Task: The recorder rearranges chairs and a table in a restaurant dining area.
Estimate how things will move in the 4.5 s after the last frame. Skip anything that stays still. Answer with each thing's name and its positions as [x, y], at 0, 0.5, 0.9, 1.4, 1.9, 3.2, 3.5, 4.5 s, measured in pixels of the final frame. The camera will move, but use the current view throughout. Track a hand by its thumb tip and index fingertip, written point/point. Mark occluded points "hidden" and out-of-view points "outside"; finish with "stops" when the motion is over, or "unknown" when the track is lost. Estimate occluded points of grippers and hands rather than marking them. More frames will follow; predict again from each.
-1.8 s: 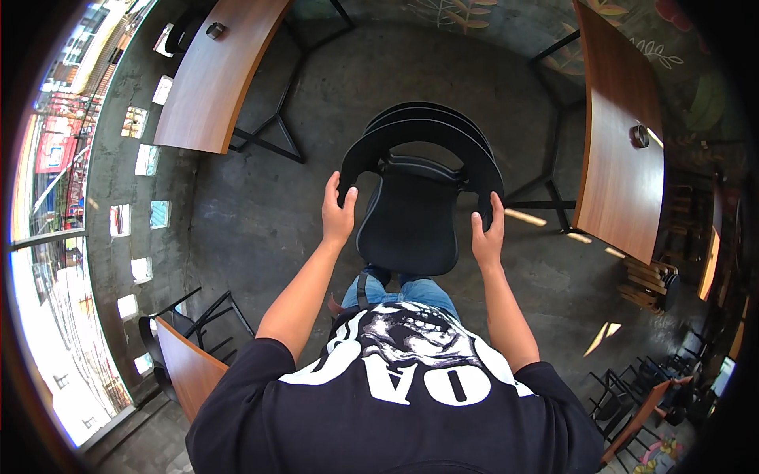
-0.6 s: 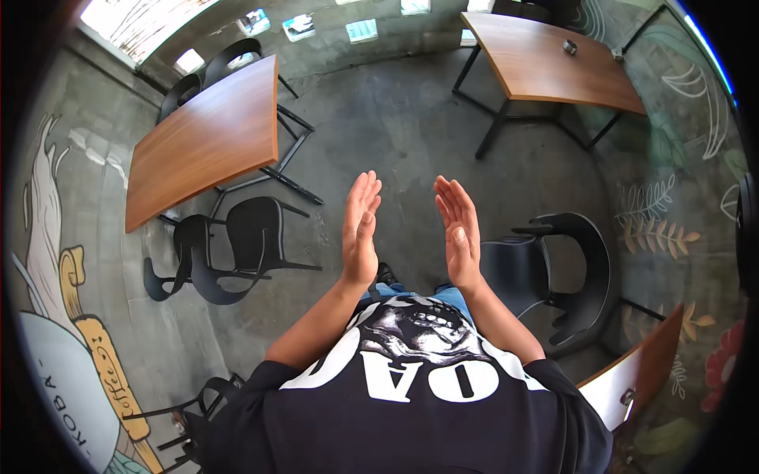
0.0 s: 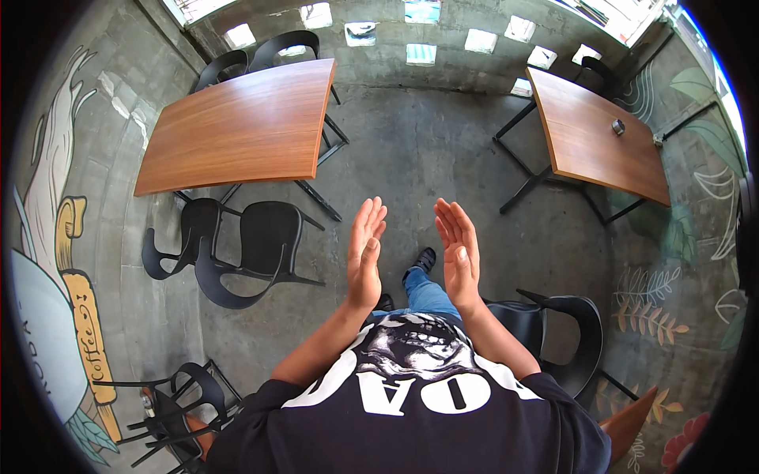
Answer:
left hand: [372, 235]/[369, 198] [425, 129]/[417, 104] [439, 85]/[431, 71] unknown

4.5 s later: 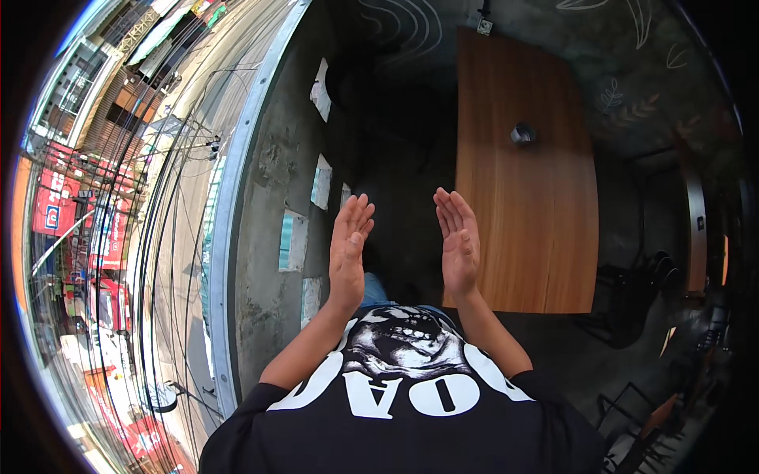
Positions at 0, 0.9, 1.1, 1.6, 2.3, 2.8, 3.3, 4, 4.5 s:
black plastic armchair: [374, 95] [374, 95] [374, 95] [374, 95] [382, 95] [392, 80] [383, 89] [384, 135] [379, 188]
left hand: [352, 232]/[351, 196] [327, 74]/[334, 69] [339, 56]/[341, 52] [361, 147]/[367, 155] [366, 135]/[373, 139] [337, 96]/[342, 98] [323, 81]/[327, 86] [304, 137]/[304, 142] [290, 202]/[294, 205]
right hand: [464, 230]/[451, 191] [413, 89]/[413, 80] unknown

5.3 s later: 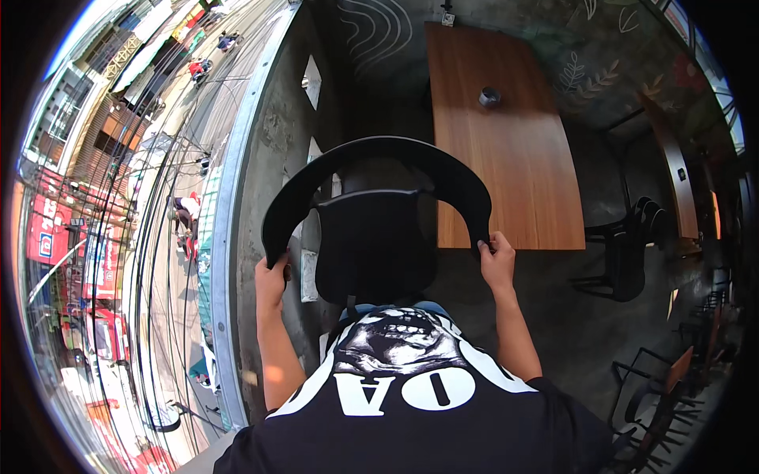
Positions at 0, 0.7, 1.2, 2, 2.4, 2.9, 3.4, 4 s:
black plastic armchair: [375, 228] [403, 308] [397, 382] [510, 408] [569, 424] [614, 405] [643, 377] [675, 362]
left hand: [287, 254]/[290, 253] [305, 336]/[307, 331] [315, 397]/[317, 390] [435, 386]/[434, 386] [538, 392]/[535, 391] [585, 380]/[585, 378] [623, 357]/[623, 355] [657, 352]/[655, 350]
right hand: [484, 242]/[489, 243] [499, 306]/[502, 303] [498, 369]/[500, 367] [539, 435]/[540, 435] [561, 462]/[561, 462] [602, 451]/[602, 451] [631, 425]/[630, 425] [679, 384]/[678, 383]

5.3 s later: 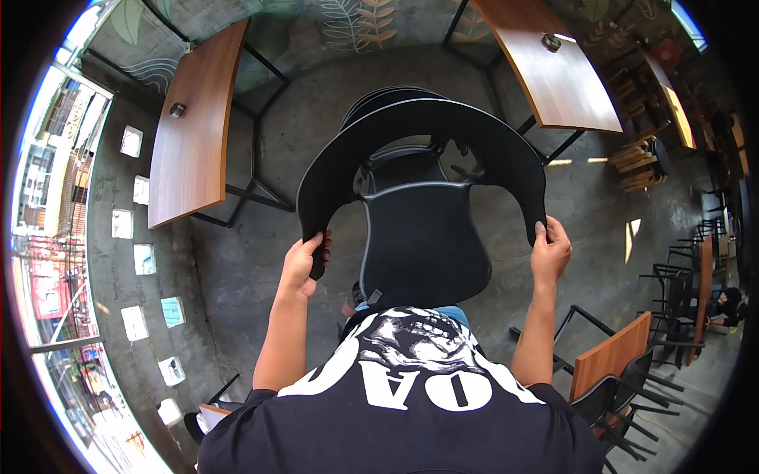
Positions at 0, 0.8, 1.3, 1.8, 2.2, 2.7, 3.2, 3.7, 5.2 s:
black plastic armchair: [421, 216] [420, 192] [410, 184] [408, 187] [389, 189] stops
left hand: [320, 230]/[329, 231] [340, 189]/[337, 192] [340, 181]/[331, 187] [337, 190]/[326, 190] [343, 224]/[331, 217] [247, 324]/[240, 296] unknown
right hand: [541, 221]/[545, 217] [506, 172]/[508, 169] [487, 169]/[490, 166] [487, 176]/[493, 168] [450, 189]/[447, 173] [334, 219]/[319, 195] [222, 271]/[215, 244] [203, 222]/[201, 203] [187, 85]/[188, 87]

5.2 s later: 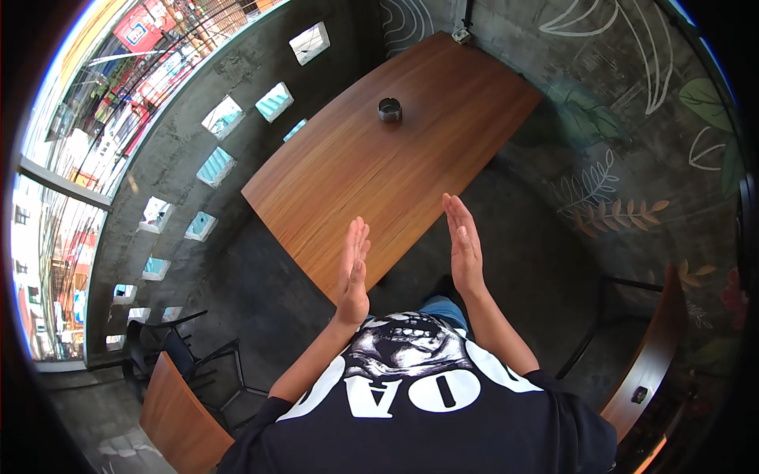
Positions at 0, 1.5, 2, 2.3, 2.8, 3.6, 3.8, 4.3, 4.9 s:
wooden table with black legs: [385, 160] [385, 160] [419, 128] [416, 132] [426, 135] [440, 135] [437, 137] [438, 141] [440, 146]
left hand: [358, 259]/[357, 220] [407, 218]/[411, 234] [423, 219]/[427, 215] [420, 225]/[424, 224] [435, 228]/[435, 228] [455, 231]/[457, 231] [455, 233]/[458, 233] [445, 242]/[447, 244] [453, 244]/[457, 246]
right hand: [455, 230]/[448, 201] [508, 135]/[509, 143] [512, 121]/[502, 129] [511, 122]/[503, 132] [520, 126]/[513, 134] [532, 127]/[527, 139] [532, 127]/[527, 139] [533, 124]/[528, 136] [537, 130]/[532, 142]

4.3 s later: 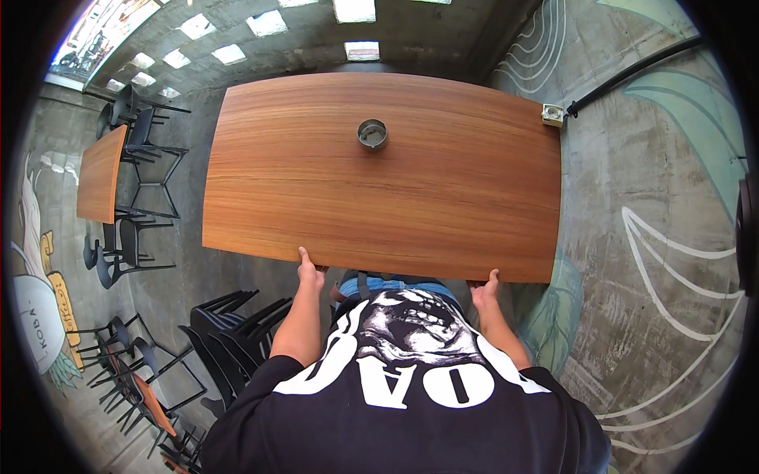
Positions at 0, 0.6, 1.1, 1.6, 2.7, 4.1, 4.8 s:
wooden table with black legs: [384, 174] [377, 181] [348, 183] [348, 183] [348, 183] [348, 183] hidden
left hand: [299, 247]/[311, 248] [299, 255]/[312, 258] [348, 267]/[346, 276] [234, 371]/[218, 351] [183, 396]/[177, 380] [122, 336]/[123, 327] [99, 302]/[103, 299]
right hand: [498, 264]/[487, 264] [498, 272]/[486, 271] [447, 263]/[446, 283] [264, 318]/[246, 291] [161, 335]/[156, 324] [106, 291]/[109, 285] [88, 254]/[92, 257]

